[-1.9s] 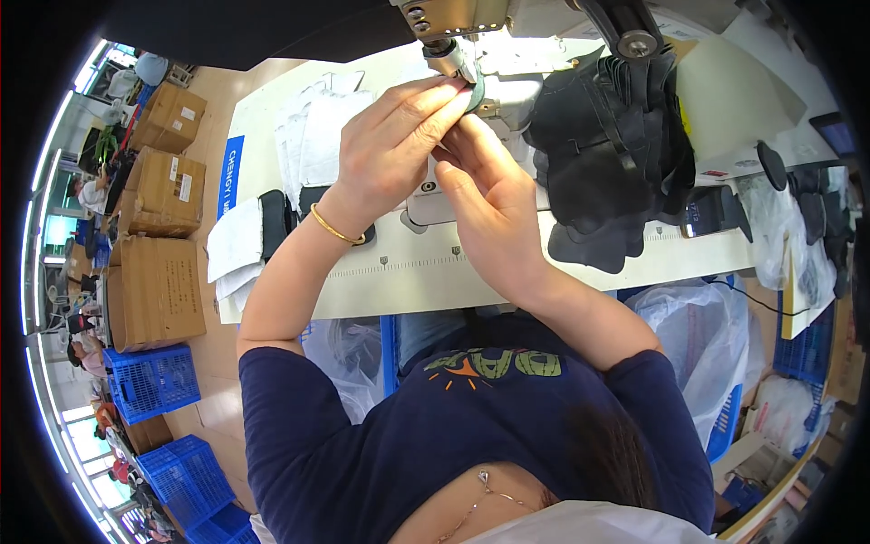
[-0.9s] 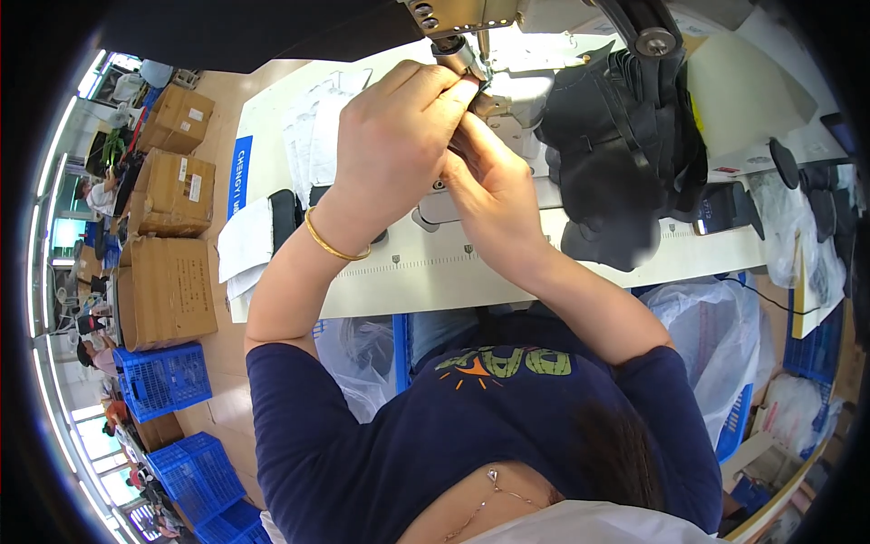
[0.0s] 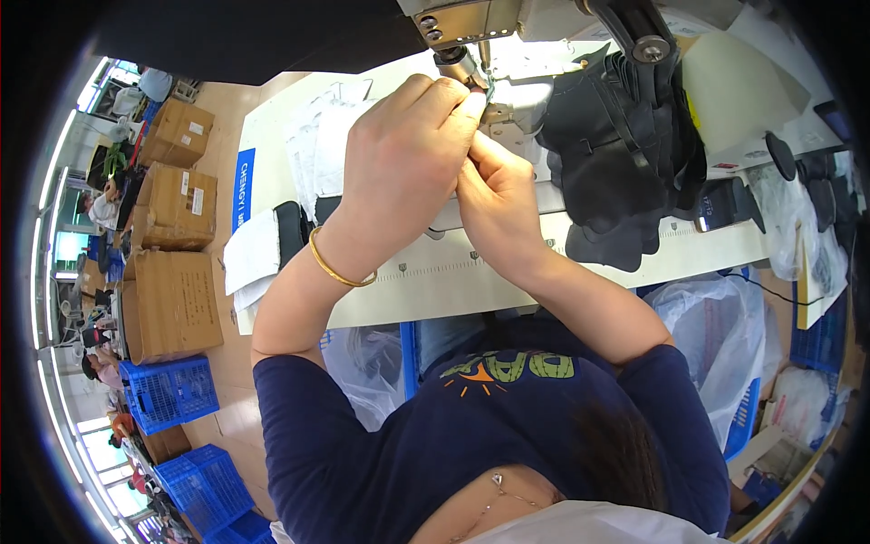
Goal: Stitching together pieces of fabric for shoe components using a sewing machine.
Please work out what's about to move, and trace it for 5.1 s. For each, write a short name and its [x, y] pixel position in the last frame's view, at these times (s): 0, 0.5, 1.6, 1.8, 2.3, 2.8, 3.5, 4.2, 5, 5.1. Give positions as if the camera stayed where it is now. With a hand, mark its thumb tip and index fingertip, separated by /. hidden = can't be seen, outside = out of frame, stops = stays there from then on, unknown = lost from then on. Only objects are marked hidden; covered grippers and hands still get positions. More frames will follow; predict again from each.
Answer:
left hand: [457, 131]/[470, 103] [458, 144]/[476, 109] [481, 170]/[491, 129] [482, 174]/[492, 135] [473, 173]/[494, 139] [484, 174]/[499, 142] [475, 157]/[493, 120] [472, 163]/[488, 126] [462, 164]/[481, 121] [461, 164]/[479, 119]
right hand: [448, 147]/[439, 164] [462, 154]/[454, 172] [503, 164]/[486, 163] [506, 171]/[486, 161] [506, 172]/[483, 164] [511, 167]/[489, 165] [505, 154]/[477, 144] [492, 173]/[472, 125] [479, 181]/[459, 127] [475, 183]/[452, 131]

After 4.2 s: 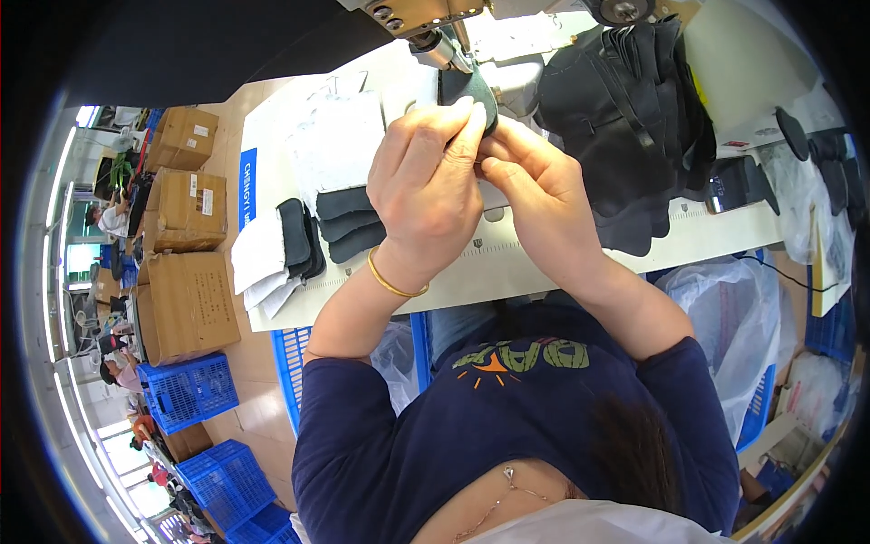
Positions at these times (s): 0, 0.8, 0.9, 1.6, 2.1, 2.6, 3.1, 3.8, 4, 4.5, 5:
black shoe tongue with white lining: [455, 90] [450, 87] [450, 84] [438, 81] [431, 80] [434, 90] [409, 95] [381, 103] [385, 113] [401, 141] [408, 149]
left hand: [465, 151]/[477, 112] [455, 153]/[469, 107] [454, 153]/[467, 106] [459, 125]/[464, 85] [461, 117]/[467, 83] [425, 96]/[430, 73] [431, 123]/[457, 84] [436, 123]/[458, 89] [442, 127]/[460, 91] [454, 161]/[472, 112] [455, 160]/[471, 101]
right hand: [485, 161]/[463, 112] [472, 170]/[449, 115] [467, 173]/[442, 120] [456, 136]/[435, 105] [461, 130]/[436, 105] [464, 142]/[452, 106] [413, 126]/[396, 124] [426, 137]/[406, 133] [434, 142]/[420, 146] [463, 164]/[453, 164] [474, 150]/[465, 163]

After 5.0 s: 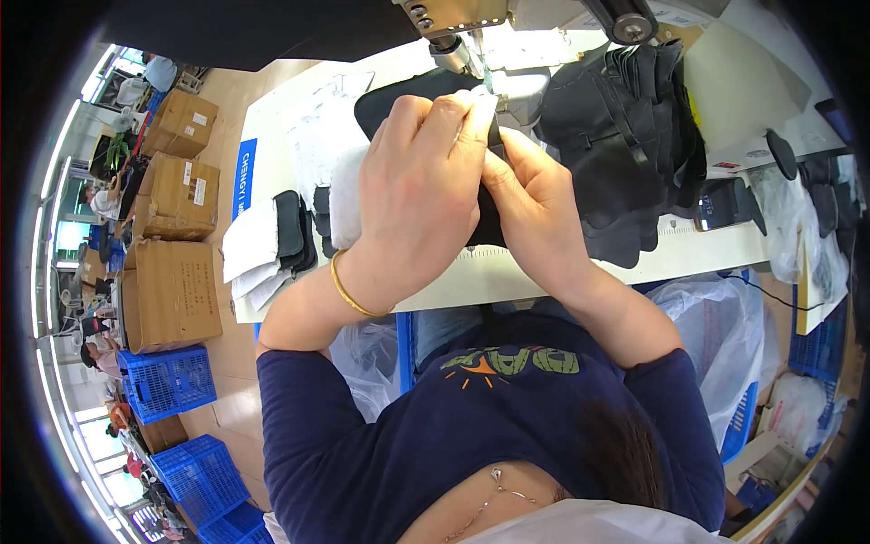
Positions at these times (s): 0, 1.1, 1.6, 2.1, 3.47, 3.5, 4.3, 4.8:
black shoe tongue with white lining: [419, 143] [455, 180] [449, 169] [257, 235] stops
white lining with dark green end: [334, 153] [334, 153] [334, 153] [334, 153] [401, 187] [404, 189] [412, 178] [412, 133]
black leather piece: hidden [611, 195] [585, 182] [592, 168] [485, 255] [515, 220] hidden hidden
left hand: [460, 160]/[481, 105] [412, 135]/[352, 90] [404, 156]/[411, 124] [302, 155]/[291, 145] [428, 212]/[420, 181] [422, 208]/[414, 178] [405, 181]/[388, 148] [404, 124]/[384, 100]
right hand: [479, 151]/[469, 163] [486, 143]/[463, 127] [561, 135]/[558, 125] [601, 151]/[624, 117] [512, 219]/[507, 194] [505, 230]/[504, 203] [518, 231]/[515, 226] [512, 196]/[502, 191]

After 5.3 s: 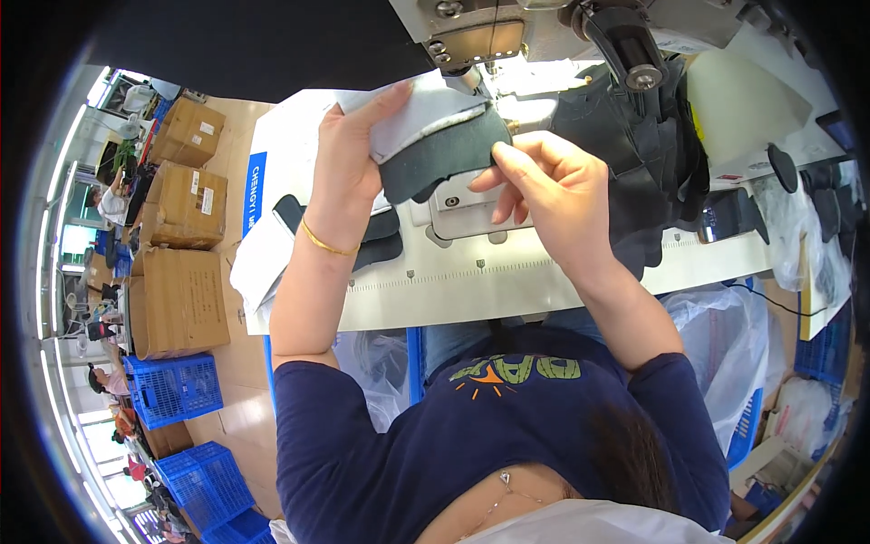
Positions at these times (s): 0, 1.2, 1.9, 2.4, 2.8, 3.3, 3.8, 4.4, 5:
white lining with dark green end: [424, 125] [433, 118] [449, 116] [464, 111] [458, 109] [463, 106] [458, 110] [459, 113] [463, 115]
left hand: [404, 87]/[400, 82] [406, 63]/[412, 62] [423, 151]/[440, 110] [464, 158]/[489, 125] [463, 162]/[483, 133] [457, 148]/[482, 120] [461, 141]/[478, 110] stops
right hand: [503, 148]/[493, 167] [505, 139]/[491, 154] [502, 142]/[487, 154] [481, 159]/[466, 151] [479, 175]/[458, 143] [471, 168]/[451, 143] [468, 156]/[450, 132] [464, 162]/[451, 138] [456, 158]/[451, 167]

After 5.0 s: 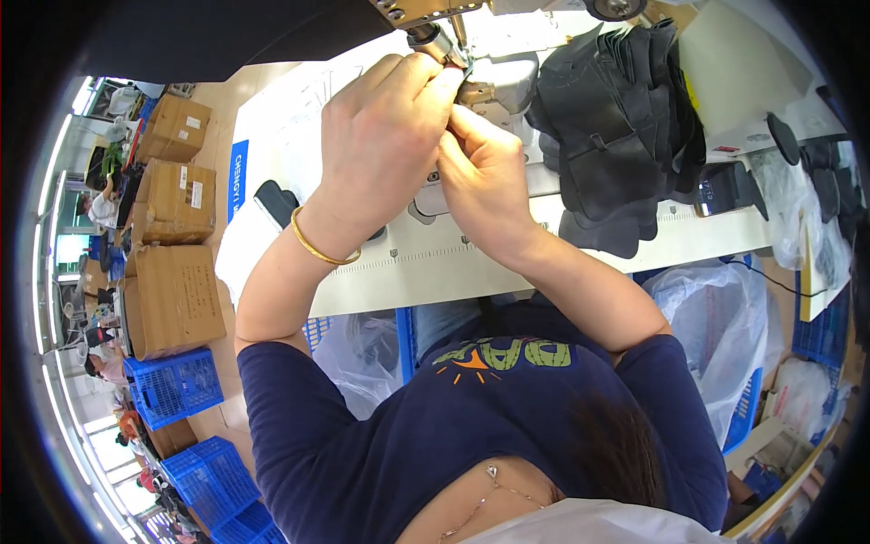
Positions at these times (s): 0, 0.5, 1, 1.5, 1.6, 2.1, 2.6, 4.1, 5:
black leather piece: hidden hidden [465, 173] [494, 167] [497, 166] [484, 174] [476, 170] [482, 152] [480, 156]
left hand: [433, 105]/[453, 73] [438, 113]/[455, 83] [447, 111]/[452, 98] [457, 129]/[466, 113] [459, 124]/[467, 103] [449, 165]/[477, 118] [440, 159]/[471, 115] [446, 139]/[472, 100] [450, 138]/[481, 103]
right hand: [432, 129]/[428, 139] [442, 133]/[428, 144] [461, 136]/[449, 147] [487, 121]/[481, 135] [489, 120]/[478, 132] [492, 147]/[477, 146] [494, 143]/[477, 138] [492, 121]/[467, 113] [488, 138]/[466, 139]

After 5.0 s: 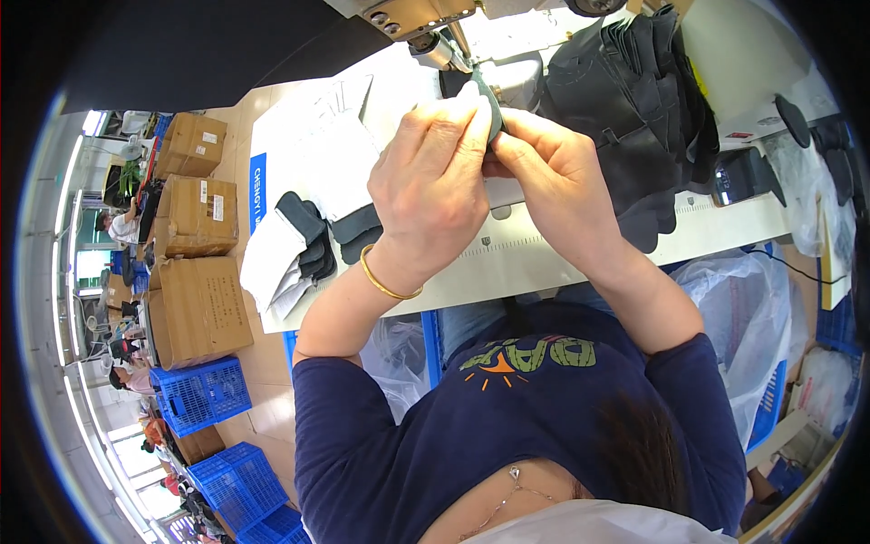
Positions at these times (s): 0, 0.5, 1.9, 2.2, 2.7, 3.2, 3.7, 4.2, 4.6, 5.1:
white lining with dark green end: [455, 84] [454, 85] [451, 83] [449, 80] [445, 79] [447, 83] [391, 97] [388, 91] [387, 98] [394, 132]
black leather piece: [492, 158] [486, 156] hidden hidden hidden hidden hidden hidden hidden [455, 224]
left hand: [462, 142]/[488, 106] [454, 135]/[480, 99] [446, 136]/[458, 98] [454, 131]/[460, 90] [460, 119]/[464, 85] [442, 108]/[452, 79] [433, 119]/[458, 78] [427, 115]/[456, 81] [435, 118]/[461, 81] [438, 118]/[471, 81]
right hand: [499, 139]/[477, 142] [488, 136]/[464, 134] [460, 155]/[436, 132] [452, 142]/[431, 109] [451, 132]/[424, 122] [471, 127]/[438, 116] [431, 124]/[422, 133] [427, 125]/[418, 132] [434, 131]/[426, 143] [451, 138]/[446, 155]

